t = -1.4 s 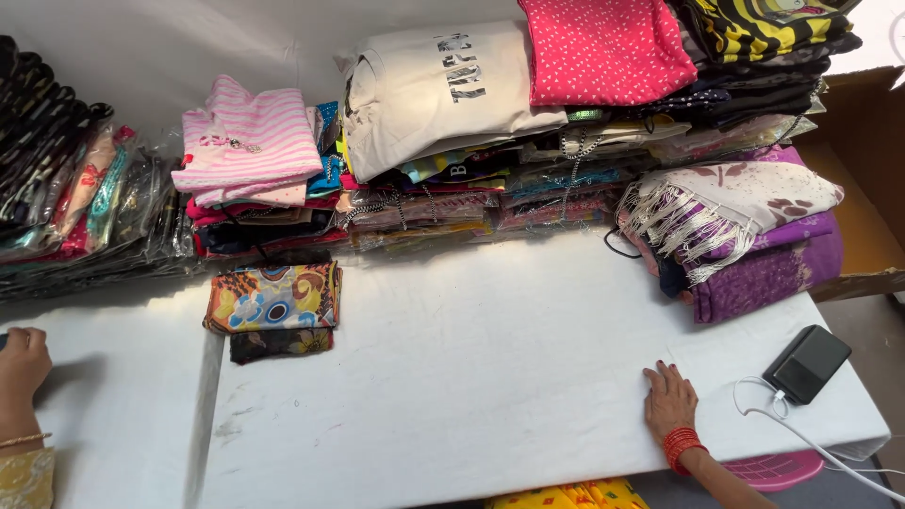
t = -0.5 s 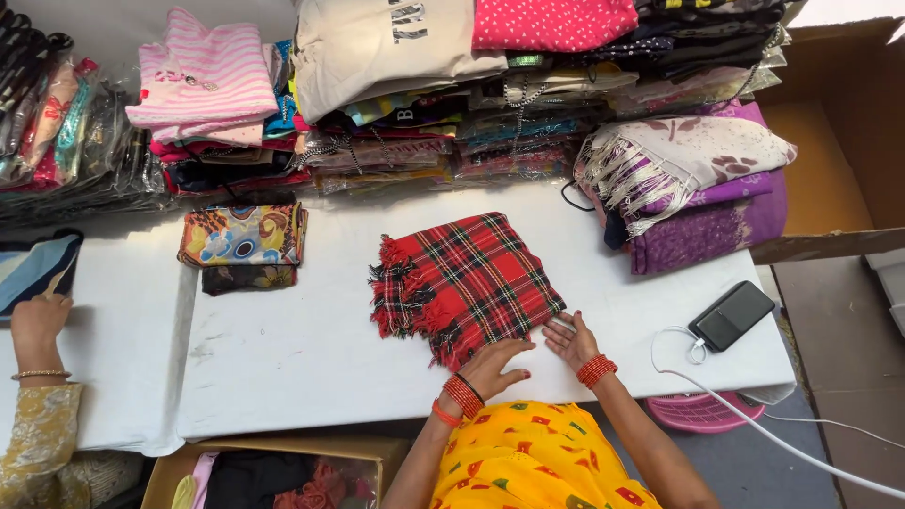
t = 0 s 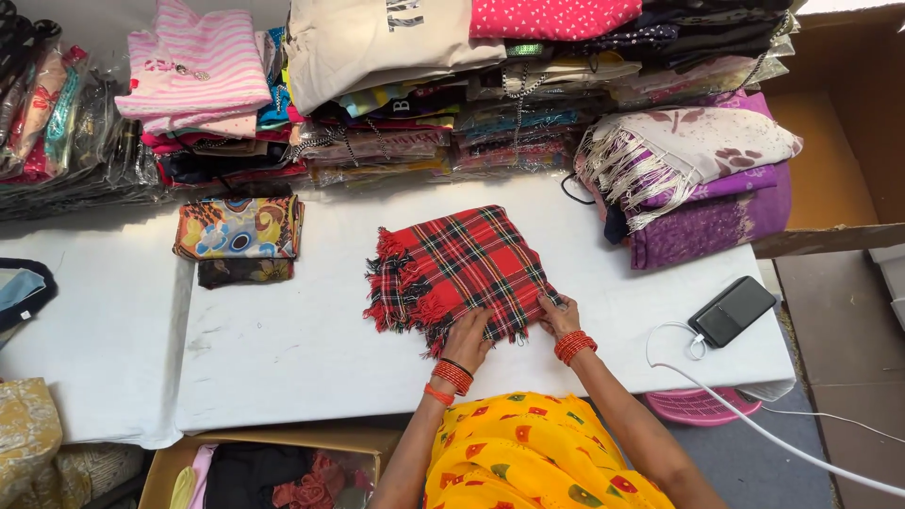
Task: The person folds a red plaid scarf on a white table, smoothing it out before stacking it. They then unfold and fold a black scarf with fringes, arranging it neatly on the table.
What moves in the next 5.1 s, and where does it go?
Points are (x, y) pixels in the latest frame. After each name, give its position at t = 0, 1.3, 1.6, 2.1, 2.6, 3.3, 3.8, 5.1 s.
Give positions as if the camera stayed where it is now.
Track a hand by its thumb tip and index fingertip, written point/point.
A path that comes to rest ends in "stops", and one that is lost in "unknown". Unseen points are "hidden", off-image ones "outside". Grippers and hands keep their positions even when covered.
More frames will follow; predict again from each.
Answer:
red plaid fringed scarf: (461, 277) (459, 273) (436, 281) (478, 320) (485, 297) (484, 298) (477, 301) (472, 287)
left hand: (487, 342)/(489, 308) (481, 222)/(486, 217) (435, 223)/(439, 215) (320, 285)/(330, 280) (354, 344)/(337, 332) (368, 326)/(363, 310) (355, 259)/(362, 250) (325, 237)/(334, 229)
right hand: (541, 296)/(555, 295) (473, 299)/(505, 254) (484, 310)/(479, 289) (617, 275)/(600, 257) (556, 292)/(564, 263) (560, 313)/(545, 285) (568, 276)/(555, 262) (603, 268)/(597, 253)

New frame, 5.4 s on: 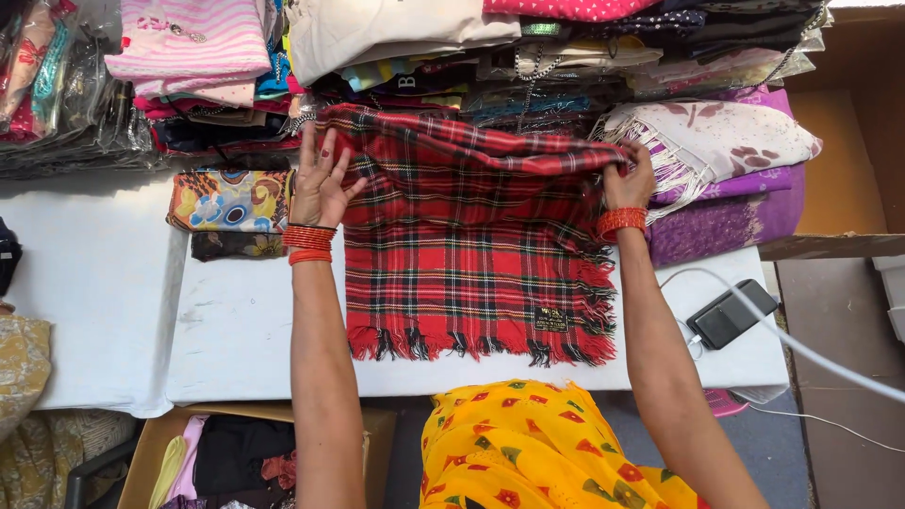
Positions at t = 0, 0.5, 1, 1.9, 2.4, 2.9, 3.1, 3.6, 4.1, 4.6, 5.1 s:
red plaid fringed scarf: (477, 238) (479, 255) (476, 249) (485, 280) (484, 298) (488, 292) (497, 291) (480, 272) (479, 288) (482, 290) (483, 281)
left hand: (328, 158)/(313, 129) (362, 319)/(328, 312) (374, 313)/(364, 303) (377, 378)/(375, 350) (381, 403)/(382, 374) (375, 313)/(366, 305) (430, 272)/(422, 253) (420, 216)/(408, 195) (394, 211)/(385, 212) (446, 264)/(435, 243) (422, 301)/(407, 277)
right hand: (609, 163)/(629, 142) (576, 291)/(611, 274) (544, 313)/(578, 279) (591, 357)/(599, 322) (589, 370)/(600, 335) (546, 320)/(559, 290) (482, 310)/(488, 275) (524, 200)/(529, 180) (540, 198)/(548, 184) (490, 253)/(500, 226) (510, 293)/(528, 265)

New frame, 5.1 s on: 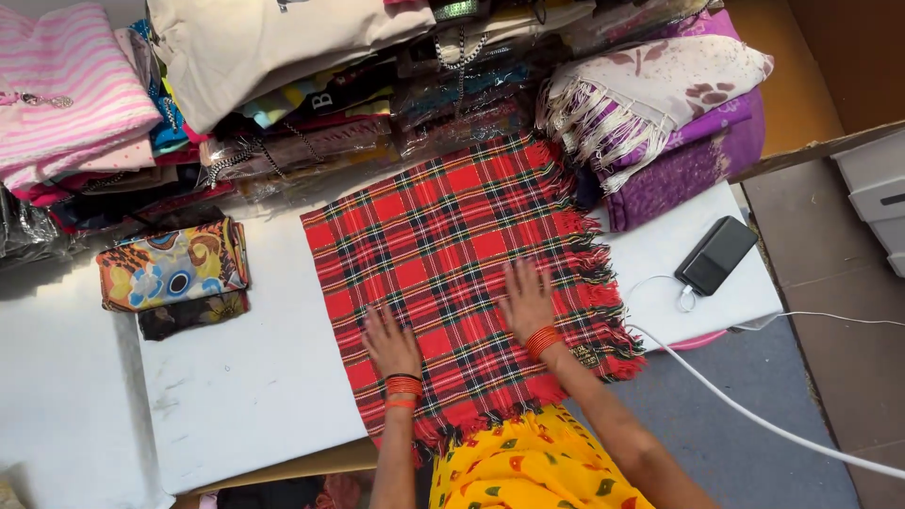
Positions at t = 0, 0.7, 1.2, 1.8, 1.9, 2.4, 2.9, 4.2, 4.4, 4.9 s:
red plaid fringed scarf: (467, 290) (466, 288) (463, 275) (467, 286) (465, 286) (470, 298) (470, 300) (473, 282) (427, 196) (470, 251)
left hand: (409, 327)/(386, 306) (409, 383)/(386, 360) (408, 423)/(397, 391) (439, 404)/(421, 374) (418, 404)/(398, 379) (366, 344)/(338, 336) (359, 312)/(356, 318) (263, 311)/(257, 280) (221, 219)/(203, 197) (349, 365)/(338, 351)
right hand: (497, 296)/(509, 262) (575, 332)/(605, 307) (582, 364)/(598, 330) (518, 389)/(522, 350) (553, 362)/(566, 327) (572, 304)/(599, 273) (570, 252)/(606, 233) (614, 162)/(637, 139) (590, 83)/(600, 75) (612, 234)/(610, 214)

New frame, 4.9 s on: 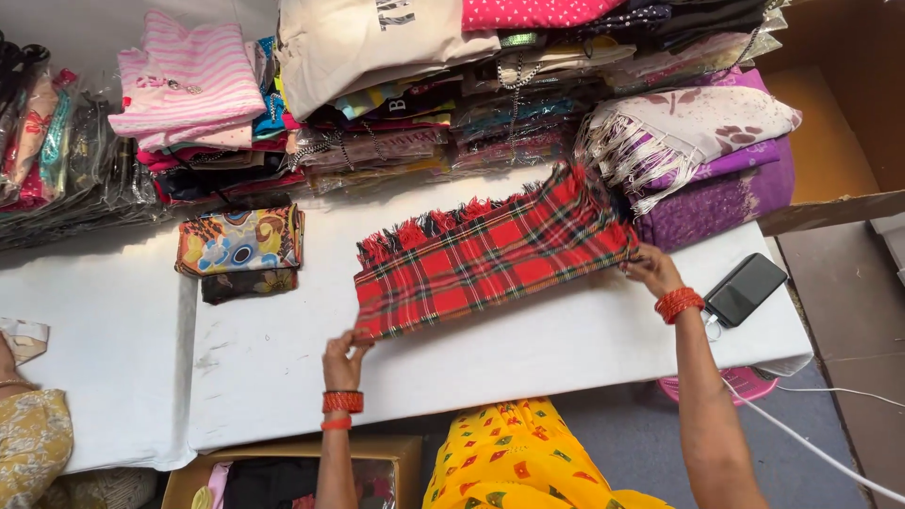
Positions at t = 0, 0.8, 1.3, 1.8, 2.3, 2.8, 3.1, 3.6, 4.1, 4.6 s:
red plaid fringed scarf: (495, 257) (501, 320) (512, 324) (495, 323) (494, 316) (495, 307) (493, 307) (495, 311) (500, 310) (512, 309)
left hand: (369, 342)/(362, 327) (361, 384)/(372, 365) (396, 312)/(399, 278) (382, 328)/(389, 322) (370, 278)/(377, 270) (445, 294)/(436, 274) (429, 343)/(419, 318) (476, 368)/(472, 337) (388, 366)/(374, 354) (386, 371)/(377, 369)
right hand: (628, 264)/(629, 247) (638, 374)/(650, 347) (558, 280)/(545, 254) (587, 297)/(575, 285) (594, 261)/(600, 253) (519, 301)/(526, 272) (580, 296)/(591, 271) (497, 343)/(500, 309) (599, 348)/(620, 319) (590, 356)/(597, 326)

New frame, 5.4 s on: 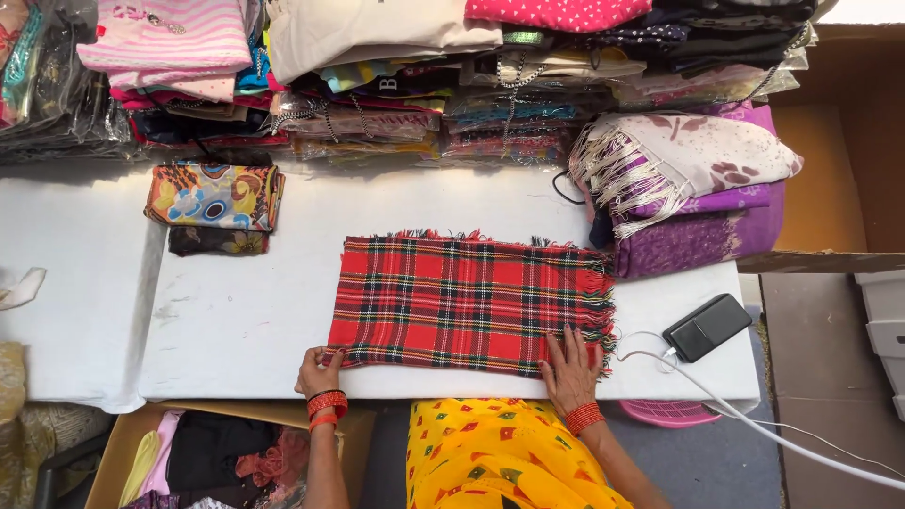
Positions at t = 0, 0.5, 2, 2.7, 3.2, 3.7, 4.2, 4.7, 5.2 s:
red plaid fringed scarf: (474, 304) (472, 306) (469, 318) (467, 302) (471, 304) (470, 307) (421, 287) (393, 300) (390, 292)
left hand: (343, 353)/(328, 351) (341, 361)/(320, 352) (472, 272)/(470, 237) (467, 263)/(470, 234) (467, 338)/(464, 321) (471, 351)/(471, 342) (456, 355)/(466, 345) (423, 380)/(434, 370) (390, 320)/(388, 298)
right hand: (541, 361)/(550, 331) (483, 314)/(486, 281) (484, 379)/(477, 376) (468, 346)/(468, 352) (568, 339)/(557, 338) (561, 344)/(563, 351) (388, 324)/(407, 291) (361, 367)/(353, 333) (399, 370)/(388, 339)

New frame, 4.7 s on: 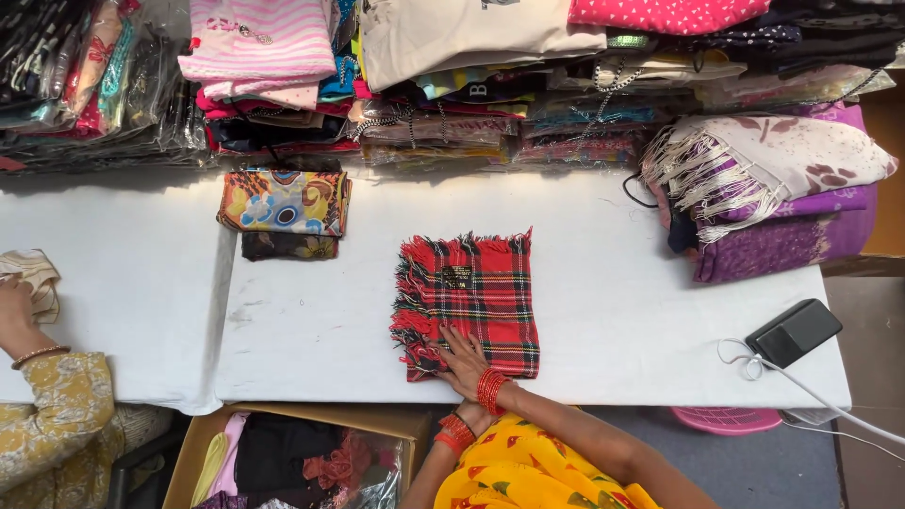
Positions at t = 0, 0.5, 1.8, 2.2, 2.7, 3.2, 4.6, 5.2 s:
red plaid fringed scarf: (467, 307) (467, 299) (540, 292) (563, 292) (564, 303) (567, 308) (559, 295) (562, 298)
left hand: (495, 387)/(504, 377) (469, 327)/(466, 305) (495, 315)/(469, 304) (513, 313)/(500, 281) (568, 290)/(557, 256) (545, 301)/(531, 266) (532, 375)/(551, 351) (581, 278)/(585, 247)
right hand: (437, 374)/(428, 340) (480, 378)/(465, 346) (575, 272)/(592, 265) (614, 282)/(639, 261) (589, 270)/(610, 239) (588, 270)/(611, 240) (593, 378)/(590, 350) (589, 278)/(605, 247)

